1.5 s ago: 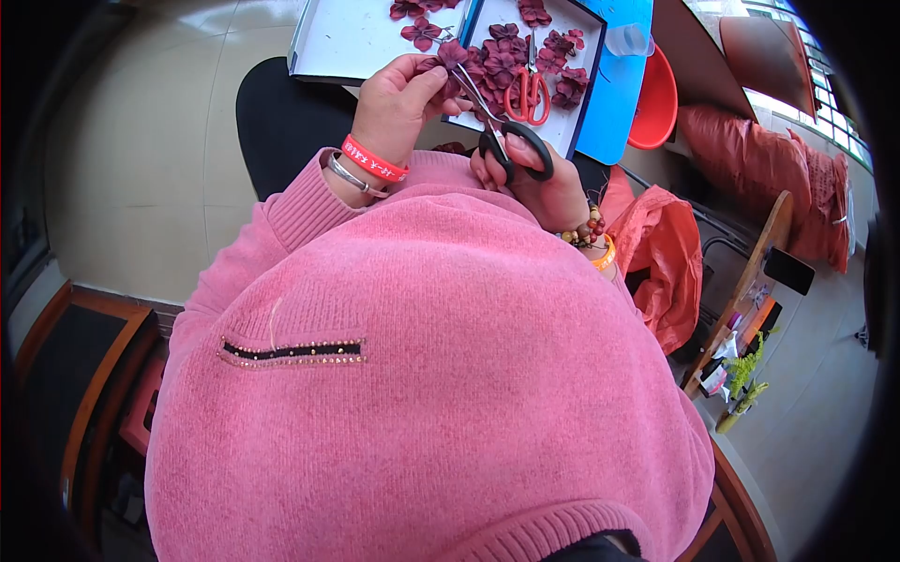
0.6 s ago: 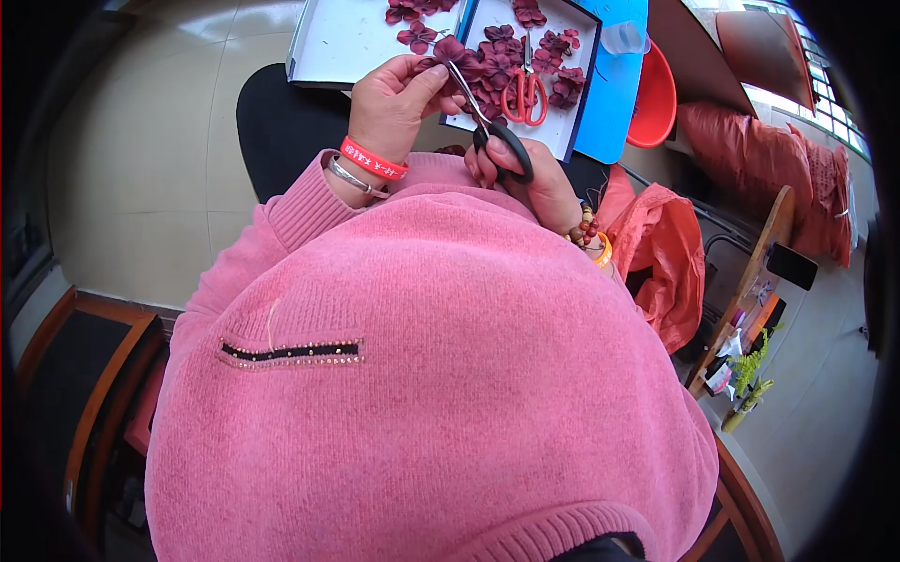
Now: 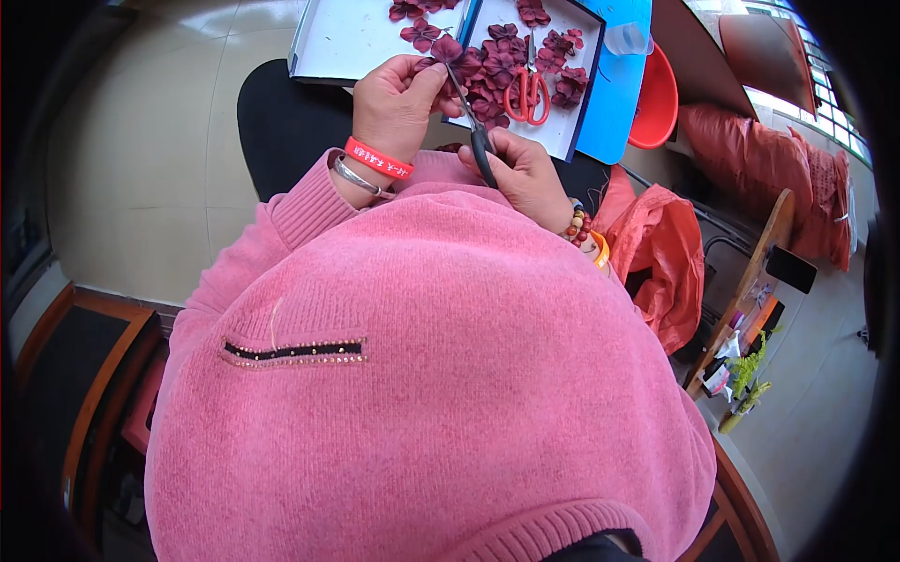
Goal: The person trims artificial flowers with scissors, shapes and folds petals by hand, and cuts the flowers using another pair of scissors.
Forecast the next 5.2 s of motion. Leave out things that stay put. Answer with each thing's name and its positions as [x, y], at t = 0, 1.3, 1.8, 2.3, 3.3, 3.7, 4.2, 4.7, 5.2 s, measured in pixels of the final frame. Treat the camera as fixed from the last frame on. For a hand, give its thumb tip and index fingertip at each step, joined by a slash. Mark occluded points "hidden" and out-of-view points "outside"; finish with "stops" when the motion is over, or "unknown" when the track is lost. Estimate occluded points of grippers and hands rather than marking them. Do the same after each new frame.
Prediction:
black-handled scissors: [475, 129] [485, 124] [476, 125] [479, 125] [473, 123] [499, 122] [577, 192] [556, 127] [566, 103]
burgundy fabric flower: [444, 52] [450, 50] [442, 50] [443, 56] [438, 48] [448, 58] [451, 65] [514, 131] [527, 107]
left hand: [441, 66]/[448, 72] [450, 67]/[456, 62] [446, 67]/[450, 64] [439, 71]/[443, 66] [436, 62]/[444, 69] [445, 64]/[451, 57] [446, 82]/[450, 79] [499, 132]/[505, 129] [510, 102]/[520, 100]
right hand: [463, 155]/[470, 165] [481, 134]/[486, 169] [464, 137]/[468, 162] [479, 139]/[477, 164] [472, 137]/[476, 167] [510, 130]/[518, 171] [585, 221]/[560, 236] [535, 146]/[528, 140] [546, 120]/[542, 112]

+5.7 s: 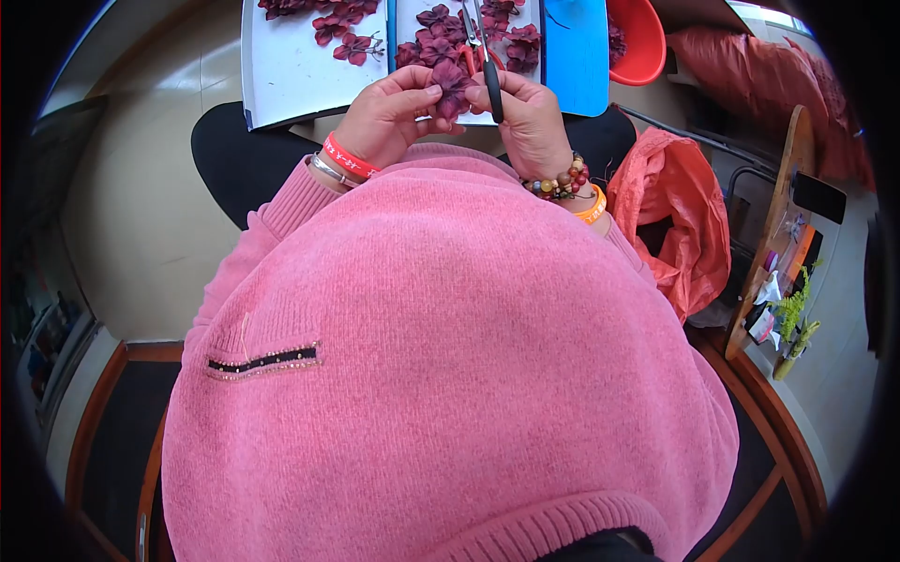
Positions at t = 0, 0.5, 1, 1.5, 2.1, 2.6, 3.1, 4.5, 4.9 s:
black-handled scissors: [488, 65] [479, 71] [478, 70] [490, 69] [498, 71] [497, 72] hidden [511, 77] [511, 77]
burgundy fabric flower: [450, 87] [446, 93] [441, 94] [394, 75] [405, 68] [401, 64] [401, 65] [418, 58] [422, 51]
left hand: [428, 88]/[442, 79] [431, 93]/[445, 92] [423, 90]/[432, 91] [381, 61]/[390, 75] [400, 68]/[399, 67] [393, 57]/[410, 69] [387, 53]/[411, 62] [410, 46]/[411, 53] [408, 35]/[412, 46]
right hand: [475, 87]/[470, 85] [469, 93]/[461, 91] [463, 95]/[459, 98] [493, 90]/[511, 80] [502, 92]/[520, 83] [493, 97]/[514, 95] [464, 63]/[460, 71] [425, 60]/[430, 66] [432, 49]/[433, 60]

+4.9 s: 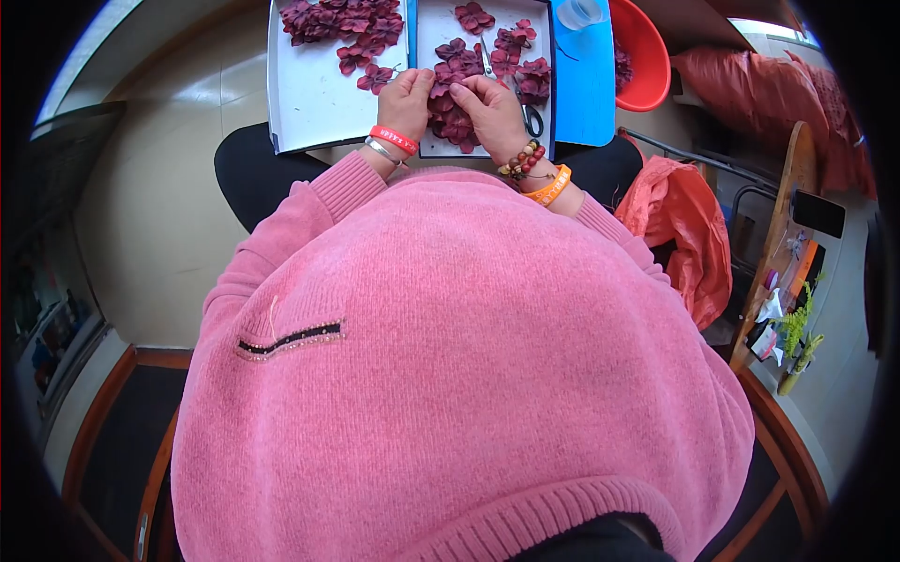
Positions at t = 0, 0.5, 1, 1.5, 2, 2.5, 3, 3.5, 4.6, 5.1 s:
burgundy fabric flower: [442, 89] [427, 77] [427, 92] [428, 103] [405, 100] [420, 111] [414, 108] [360, 125] [351, 107] [371, 113]
small dark plastic stem: [396, 76] [396, 76] [396, 76] [396, 76] [396, 76] [396, 76] [396, 76] [396, 76] [382, 104] [400, 132]
left hand: [429, 72]/[432, 82] [408, 62]/[415, 66] [422, 89]/[413, 67] [417, 115]/[412, 84] [400, 104]/[397, 97] [407, 110]/[415, 107] [409, 123]/[407, 105] [353, 123]/[351, 113] [340, 110]/[347, 104] [363, 119]/[363, 109]
right hand: [452, 88]/[452, 97] [458, 96]/[465, 102] [466, 91]/[472, 91] [459, 96]/[455, 104] [447, 86]/[435, 98] [436, 102]/[433, 116] [429, 106]/[433, 119] [399, 115]/[404, 130] [387, 89]/[382, 87] [402, 121]/[404, 121]

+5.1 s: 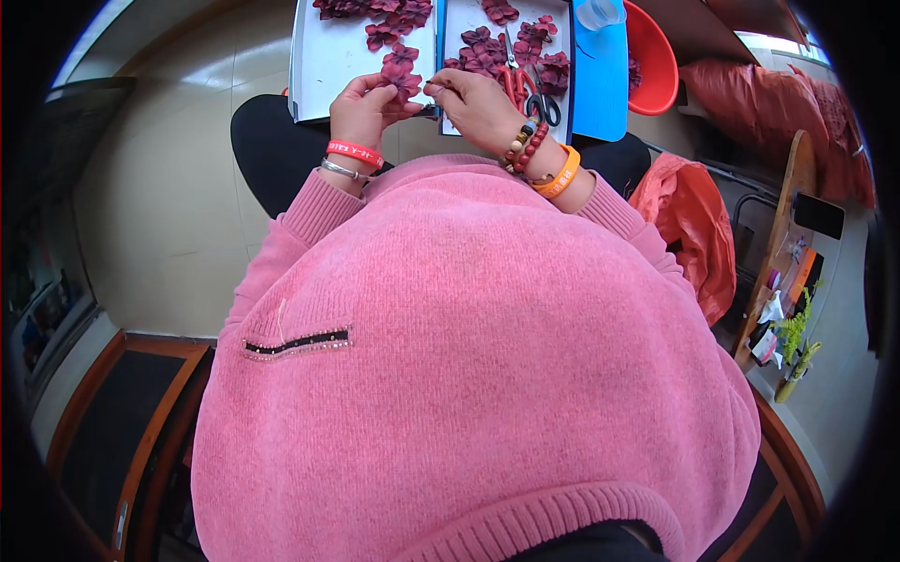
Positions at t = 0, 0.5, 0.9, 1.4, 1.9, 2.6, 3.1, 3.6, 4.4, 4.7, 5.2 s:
burgundy fabric flower: [401, 81] [401, 60] [438, 71] [440, 65] [427, 62] [446, 73] [446, 72] [463, 55] [445, 70] [445, 83] [436, 81]
small dark plastic stem: [429, 101] [435, 122] [439, 126] [433, 110] [457, 107] [465, 113] hidden hidden hidden hidden hidden
left hand: [392, 86]/[392, 77] [396, 62]/[400, 55] [424, 73]/[426, 68] [422, 67]/[425, 62] [421, 69]/[423, 58] [436, 79]/[442, 75] [440, 82]/[440, 78] [441, 89]/[450, 78] [418, 85]/[420, 67] [400, 82]/[399, 63] [405, 89]/[416, 75]
right hand: [433, 89]/[433, 92] [436, 104]/[436, 104] [432, 103]/[425, 91] [432, 88]/[425, 85] [458, 86]/[458, 85] [459, 88]/[464, 87] [453, 88]/[459, 85] [474, 60]/[462, 46] [451, 84]/[439, 64] [453, 89]/[441, 68] [446, 94]/[436, 81]

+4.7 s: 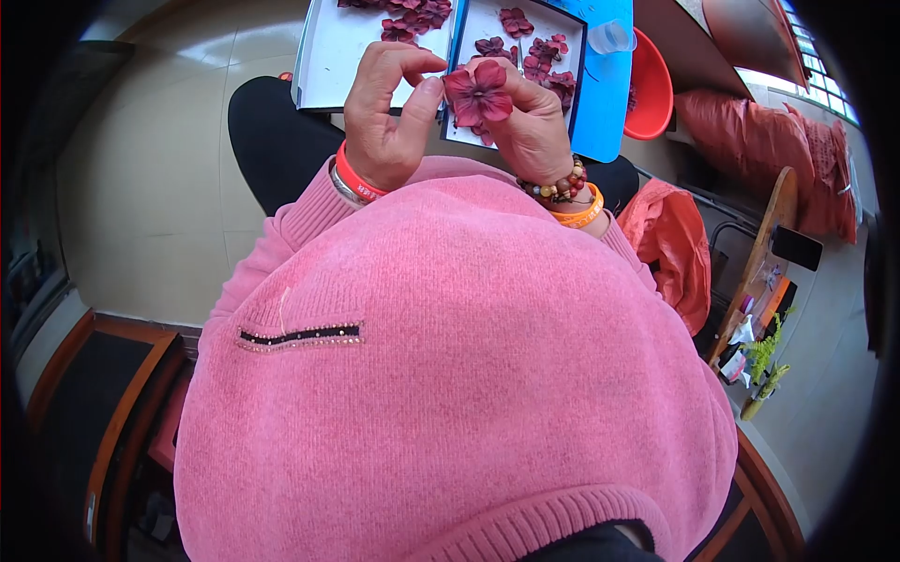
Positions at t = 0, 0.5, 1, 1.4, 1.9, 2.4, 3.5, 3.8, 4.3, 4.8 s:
burgundy fabric flower: [477, 93] [465, 88] [461, 87] [456, 86] [459, 88] [466, 85] [484, 102] [523, 110] [573, 127] [602, 133]
left hand: [434, 84]/[437, 65] [433, 91]/[446, 79] [429, 86]/[444, 77] [437, 87]/[443, 86] [429, 79]/[421, 62] [449, 97]/[450, 82] [470, 97]/[473, 98] [519, 112]/[523, 109] [558, 124]/[561, 122] [594, 139]/[599, 139]
right hand: [483, 100]/[476, 77] [471, 102]/[463, 88] [473, 102]/[462, 87] [474, 98]/[462, 88] [476, 95]/[472, 83] [474, 102]/[472, 87] [503, 114]/[499, 104] [538, 124]/[534, 116] [579, 140]/[575, 135] [603, 149]/[598, 141]

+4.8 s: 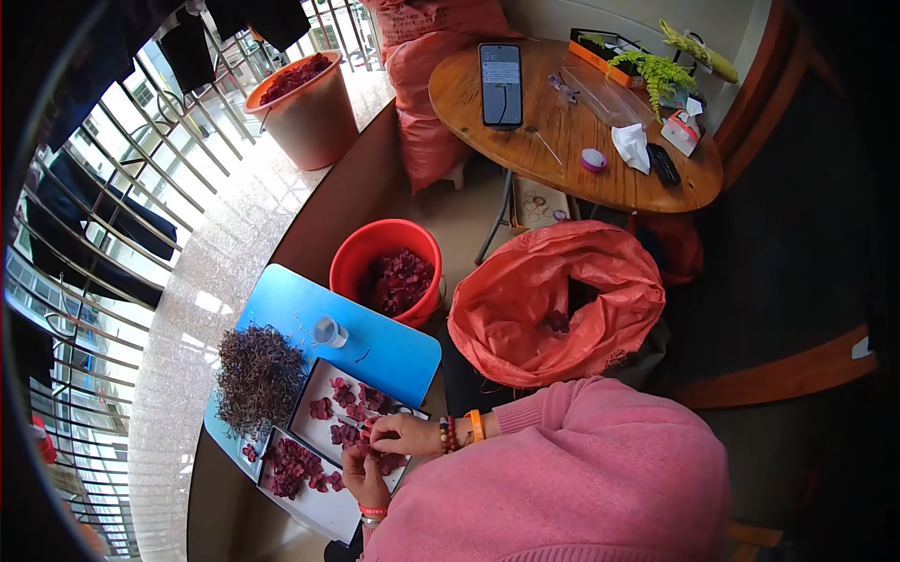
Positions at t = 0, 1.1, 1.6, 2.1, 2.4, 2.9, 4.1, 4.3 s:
burgundy fabric flower: [367, 447] [349, 498] [356, 495] [354, 495] [337, 492] [342, 494] [360, 493] [367, 490]
small dark plastic stem: hidden hidden hidden hidden hidden [363, 512] [376, 497] [382, 494]
left hand: [370, 454]/[369, 452] [346, 501]/[346, 496] [344, 503]/[344, 497] [360, 494]/[357, 487] [351, 497]/[347, 489] [352, 501]/[338, 492] [355, 494]/[352, 492] [363, 491]/[360, 491]
right hand: [378, 448]/[376, 444] [361, 490]/[358, 487] [360, 486]/[362, 487] [359, 500]/[355, 494] [358, 510]/[350, 503] [359, 508]/[355, 504] [366, 488]/[361, 487] [369, 487]/[366, 486]

